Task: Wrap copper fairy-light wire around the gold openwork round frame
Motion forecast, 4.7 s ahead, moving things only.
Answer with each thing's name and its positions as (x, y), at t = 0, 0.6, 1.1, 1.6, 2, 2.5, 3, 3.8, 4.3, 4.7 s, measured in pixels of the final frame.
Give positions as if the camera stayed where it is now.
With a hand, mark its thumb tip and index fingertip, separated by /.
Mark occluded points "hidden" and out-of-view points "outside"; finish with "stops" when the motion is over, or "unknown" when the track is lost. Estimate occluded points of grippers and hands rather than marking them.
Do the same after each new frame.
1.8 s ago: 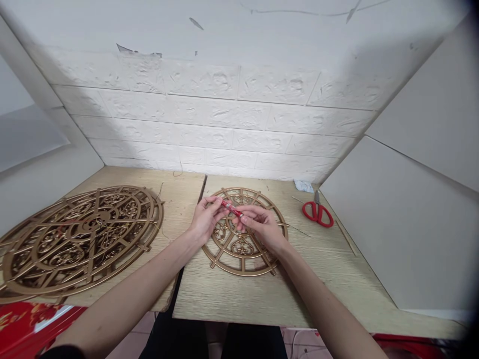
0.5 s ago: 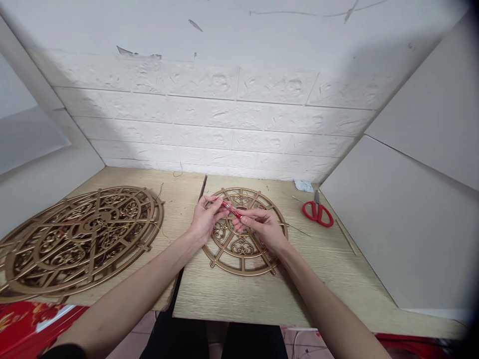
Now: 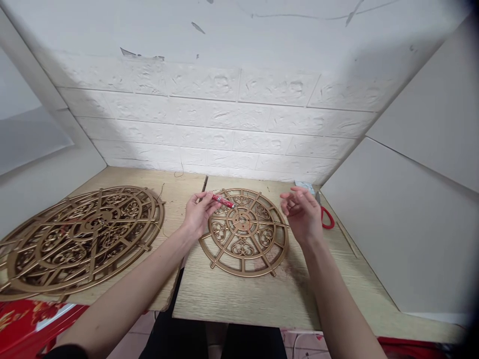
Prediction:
small red tube-shaped spool: (222, 201) (220, 201) (222, 202) (222, 203) (228, 207) (231, 210) (230, 209) (232, 210) (232, 214) (234, 210)
thin copper wire: (283, 197) (292, 191) (273, 204) (247, 220) (242, 218) (241, 220) (242, 219) (243, 220) (240, 225) (243, 218)
left hand: (212, 193)/(206, 194) (213, 192)/(208, 193) (213, 193)/(207, 194) (214, 193)/(208, 195) (219, 197)/(214, 198) (223, 201)/(218, 201) (219, 199)/(214, 199) (223, 200)/(218, 200) stops
right hand: (296, 192)/(292, 190) (307, 196)/(310, 188) (275, 202)/(276, 194) (248, 224)/(245, 224) (244, 221)/(244, 214) (241, 224)/(239, 214) (243, 220)/(244, 221) (242, 223)/(244, 214) (240, 228)/(235, 219) (243, 221)/(237, 211)

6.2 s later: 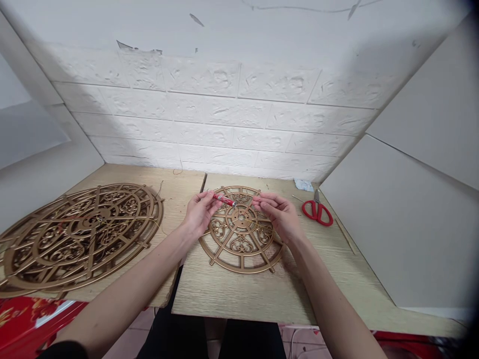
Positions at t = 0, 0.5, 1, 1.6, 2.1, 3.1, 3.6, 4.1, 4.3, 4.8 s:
right hand: (261, 203)/(262, 196) (263, 202)/(263, 200) (264, 201)/(265, 199) (266, 198)/(269, 199) (263, 202)/(264, 197) (262, 204)/(265, 204) (263, 201)/(262, 201) (260, 205)/(259, 200) (261, 203)/(260, 201) (255, 208)/(253, 207)

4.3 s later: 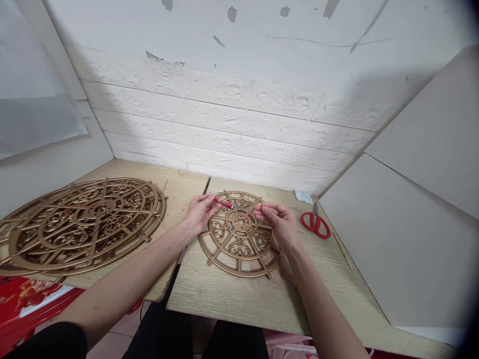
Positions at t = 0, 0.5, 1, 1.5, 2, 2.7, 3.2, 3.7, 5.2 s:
thin copper wire: (255, 207) (252, 210) (240, 217) (257, 205) (239, 219) (254, 211) (249, 213) stops
right hand: (262, 207)/(261, 206) (256, 212)/(254, 211) (243, 220)/(245, 216) (268, 208)/(267, 205) (237, 236)/(238, 237) (256, 211)/(257, 216) (255, 211)/(255, 217) (253, 214)/(253, 211) (255, 211)/(254, 209)

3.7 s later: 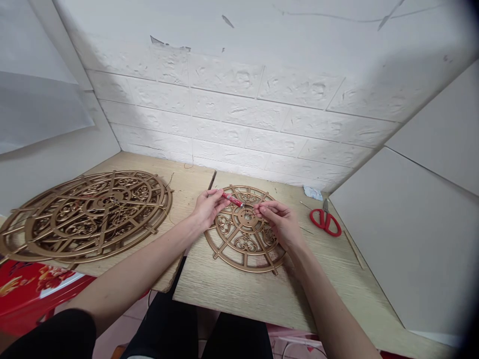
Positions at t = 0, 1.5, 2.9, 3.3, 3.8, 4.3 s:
right hand: (261, 209)/(261, 206) (264, 207)/(262, 204) (255, 212)/(253, 209) (253, 213)/(253, 211) (255, 212)/(255, 207) (253, 212)/(254, 211)

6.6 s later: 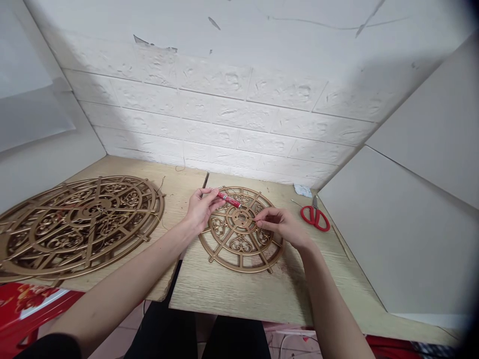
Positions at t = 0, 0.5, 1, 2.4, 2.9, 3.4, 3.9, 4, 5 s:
small red tube-shaped spool: (229, 199) (231, 202) (233, 205) (234, 207) (235, 209) (231, 203) stops
thin copper wire: (255, 219) (249, 215) (247, 214) (245, 214) (244, 218) (269, 202) (264, 228) (264, 228) (299, 198)
left hand: (219, 190)/(212, 192) (220, 192)/(213, 193) (223, 195)/(217, 196) (224, 196)/(219, 196) (226, 198)/(220, 198) (221, 194)/(217, 195) stops
right hand: (256, 224)/(256, 223) (251, 218)/(248, 213) (247, 217)/(247, 215) (246, 217)/(244, 211) (245, 220)/(238, 210) (271, 204)/(268, 201) (265, 228)/(265, 230) (265, 228)/(265, 230) (306, 196)/(305, 195)

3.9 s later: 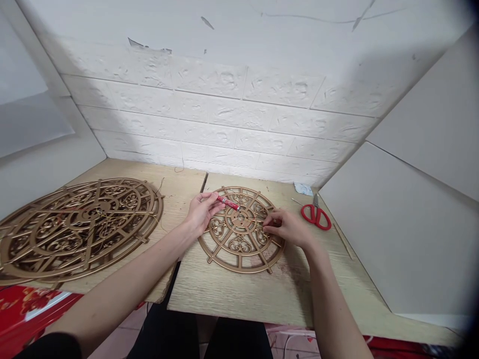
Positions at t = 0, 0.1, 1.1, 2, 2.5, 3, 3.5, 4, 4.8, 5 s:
thin copper wire: (263, 227) (264, 227) (297, 196) (249, 216) (245, 217) (244, 218) (257, 206) (236, 217) (274, 202) (277, 202)
right hand: (264, 228)/(264, 229) (264, 228)/(264, 230) (305, 194)/(304, 194) (254, 216)/(251, 217) (245, 217)/(245, 222) (243, 219)/(241, 215) (260, 208)/(257, 203) (237, 220)/(233, 211) (278, 202)/(280, 195) (279, 200)/(280, 195)

